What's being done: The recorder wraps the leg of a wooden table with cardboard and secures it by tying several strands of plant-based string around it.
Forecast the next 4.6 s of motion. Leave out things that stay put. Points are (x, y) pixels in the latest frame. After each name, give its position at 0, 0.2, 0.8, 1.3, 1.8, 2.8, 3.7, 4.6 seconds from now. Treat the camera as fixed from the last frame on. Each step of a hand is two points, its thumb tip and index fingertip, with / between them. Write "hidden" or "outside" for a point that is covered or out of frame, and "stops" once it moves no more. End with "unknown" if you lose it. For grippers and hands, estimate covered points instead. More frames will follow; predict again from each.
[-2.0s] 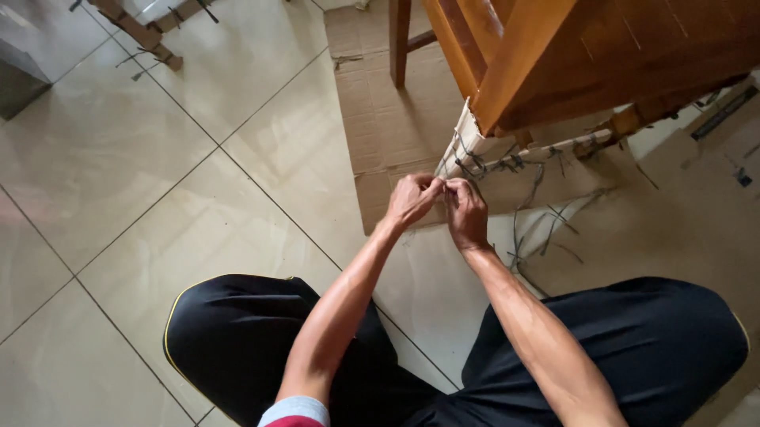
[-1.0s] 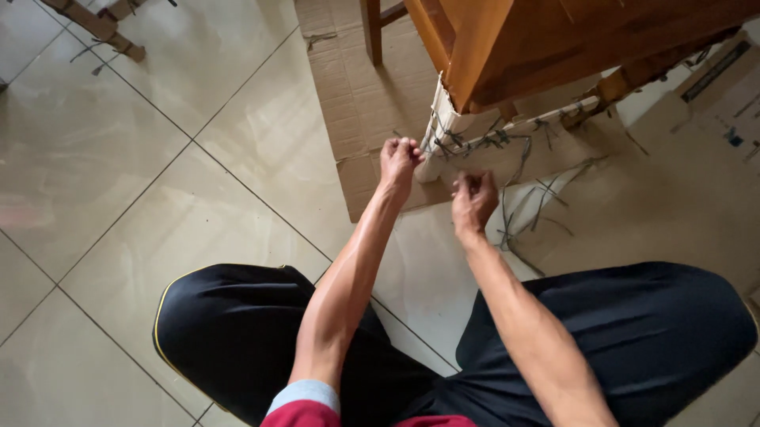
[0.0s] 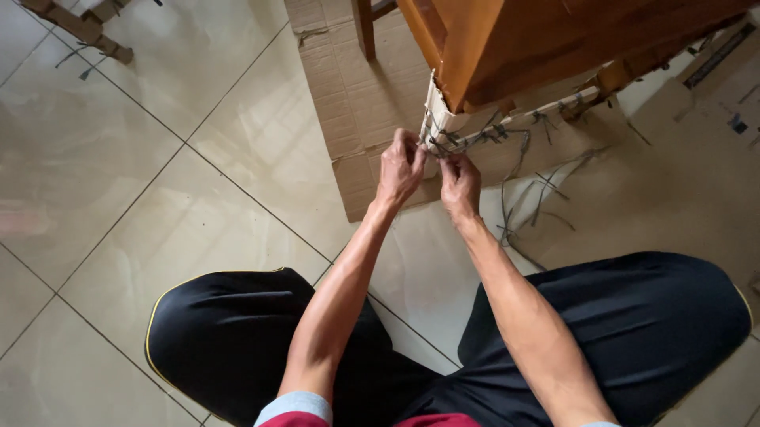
dark string strand: (432, 149) (433, 153) (429, 158) (435, 157) (434, 154) (448, 160) stops
dark string strand: hidden hidden hidden hidden hidden (515, 177) (528, 160) (446, 149)
left hand: (424, 148)/(417, 144) (424, 157)/(422, 152) (424, 156)/(423, 157) (431, 161)/(427, 158) (431, 166)/(432, 163) (412, 174)/(408, 173) (409, 173)/(408, 167) (416, 159)/(418, 154)
right hand: (443, 159)/(441, 163) (442, 157)/(439, 161) (424, 169)/(422, 176) (439, 157)/(435, 161) (440, 156)/(433, 162) (497, 218)/(499, 212) (528, 168)/(528, 166) (465, 149)/(472, 157)

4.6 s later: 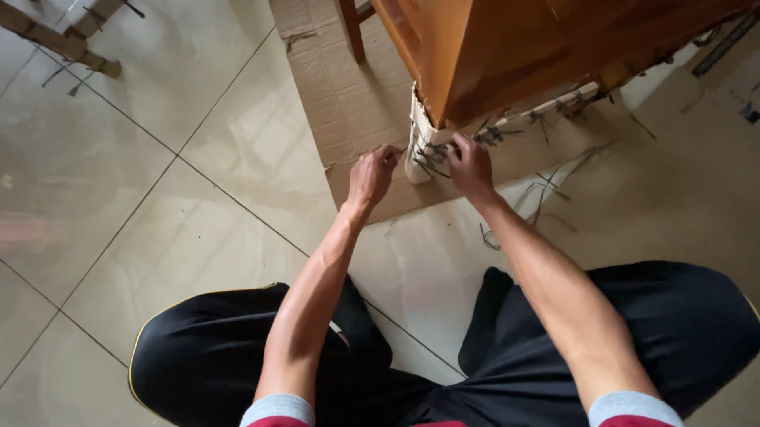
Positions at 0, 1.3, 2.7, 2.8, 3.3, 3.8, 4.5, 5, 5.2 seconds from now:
dark string strand: (430, 147) (408, 177) (405, 176) (410, 172) (414, 181) (414, 179) (409, 173) (411, 168) (409, 164)
left hand: (397, 159)/(400, 154) (400, 202)/(402, 204) (403, 179)/(402, 178) (409, 180)/(409, 171) (415, 180)/(403, 180) (413, 179)/(409, 191) (397, 169)/(398, 169) (383, 161)/(381, 153) (375, 157)/(368, 149)
right hand: (447, 147)/(454, 155) (419, 194)/(415, 182) (410, 185)/(407, 179) (410, 186)/(410, 181) (413, 189)/(415, 183) (413, 186)/(418, 186) (419, 183)/(421, 186) (428, 183)/(427, 187) (432, 181)/(432, 186)

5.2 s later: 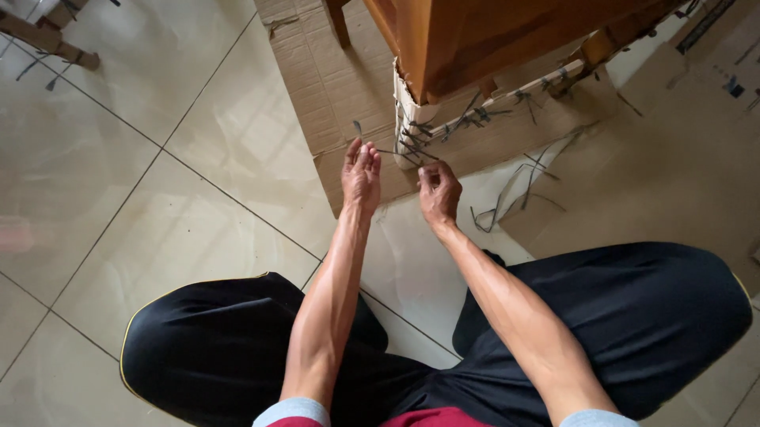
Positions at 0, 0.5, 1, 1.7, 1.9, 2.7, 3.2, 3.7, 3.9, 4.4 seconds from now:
left hand: (364, 149)/(357, 141) (368, 150)/(359, 144) (360, 146)/(347, 135) (402, 162)/(400, 164) (401, 163)/(402, 165) (400, 168)/(395, 166) (398, 165)/(392, 163) (406, 162)/(402, 160) (410, 165)/(405, 162) (400, 163)/(397, 163)
right hand: (421, 169)/(421, 174) (415, 166)/(427, 166) (421, 160)/(419, 164) (414, 163)/(412, 168) (410, 167)/(405, 172) (407, 167)/(410, 171) (406, 159)/(402, 167) stops

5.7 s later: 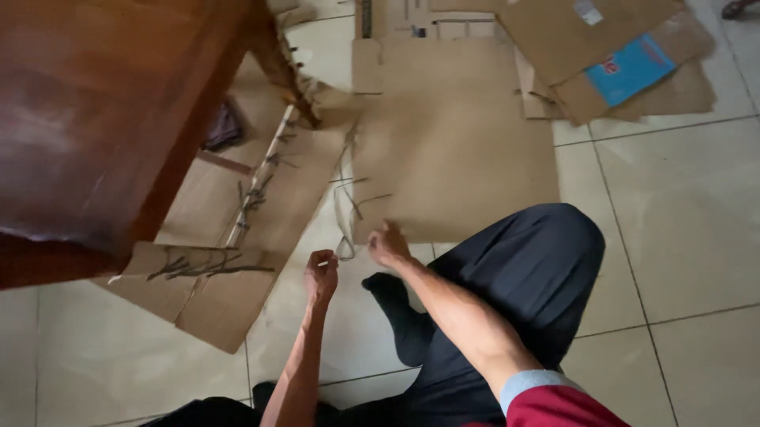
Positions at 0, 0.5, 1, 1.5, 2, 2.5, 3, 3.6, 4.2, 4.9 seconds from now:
dark string strand: hidden hidden hidden hidden hidden hidden (350, 197) (355, 201) (296, 227) (260, 245)
left hand: (334, 258)/(331, 254) (360, 256)/(356, 246) (373, 254)/(364, 240) (375, 255)/(366, 244) (372, 247)/(362, 235) (367, 240)/(358, 230) (349, 253)/(340, 244) (321, 296)/(314, 287) (265, 291)/(261, 282) (229, 264)/(217, 263)
right hand: (370, 243)/(371, 243) (367, 264)/(369, 252) (370, 275)/(368, 254) (376, 276)/(369, 254) (371, 251)/(371, 246) (374, 243)/(376, 232) (361, 224)/(356, 218) (361, 204)/(362, 196) (297, 225)/(291, 221) (255, 249)/(256, 246)

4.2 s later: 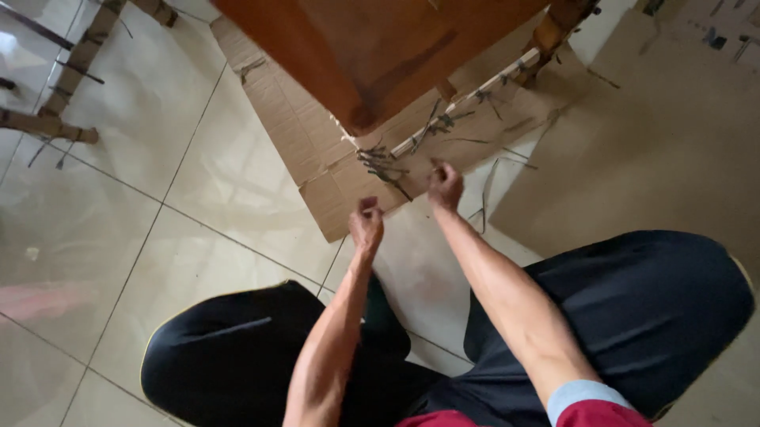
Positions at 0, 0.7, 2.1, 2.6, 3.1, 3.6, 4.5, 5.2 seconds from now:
dark string strand: (435, 170) (398, 169) (378, 158) (373, 164) (375, 179) (374, 180) (385, 170) (383, 180)
left hand: (375, 209)/(376, 199) (366, 170)/(354, 162) (360, 179)/(363, 180) (363, 185)/(367, 184) (373, 182)/(376, 187) (380, 187)/(381, 192) (380, 189)/(382, 195) (367, 193)/(372, 198)
right hand: (435, 168)/(432, 162) (390, 169)/(390, 166) (406, 172)/(406, 175) (384, 188)/(384, 190) (375, 199)/(374, 203) (374, 199)/(372, 203) (413, 170)/(412, 169) (377, 184)/(378, 184)

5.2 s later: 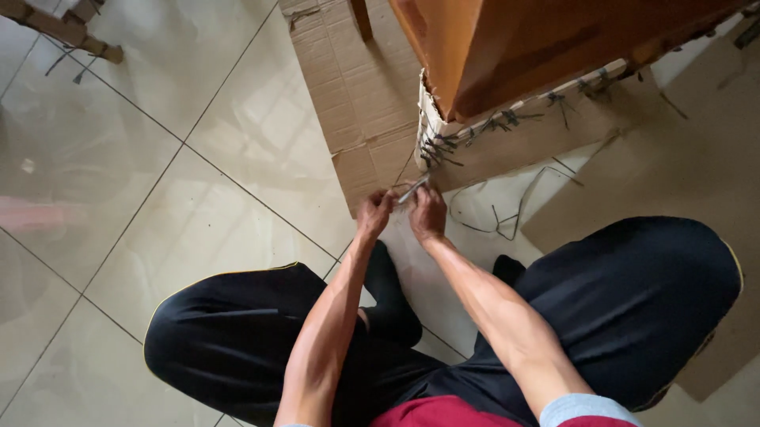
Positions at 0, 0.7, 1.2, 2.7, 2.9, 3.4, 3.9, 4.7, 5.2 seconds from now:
dark string strand: (413, 185) (406, 184) (408, 177) (419, 171) (417, 170) (405, 172) (411, 169) (407, 182) (412, 177)
left hand: (391, 194)/(394, 198) (402, 201)/(400, 197) (402, 187)/(407, 173) (372, 156)/(380, 159) (371, 157)/(378, 161) (363, 157)/(368, 161) (400, 166)/(400, 167) (402, 177)/(404, 183) (406, 177)/(404, 179)
right hand: (408, 189)/(409, 189) (398, 192)/(401, 188) (404, 192)/(404, 189) (453, 181)/(451, 188) (437, 177)/(451, 167) (421, 168)/(418, 166) (425, 175)/(422, 178) (411, 190)/(404, 192) (418, 175)/(414, 176)

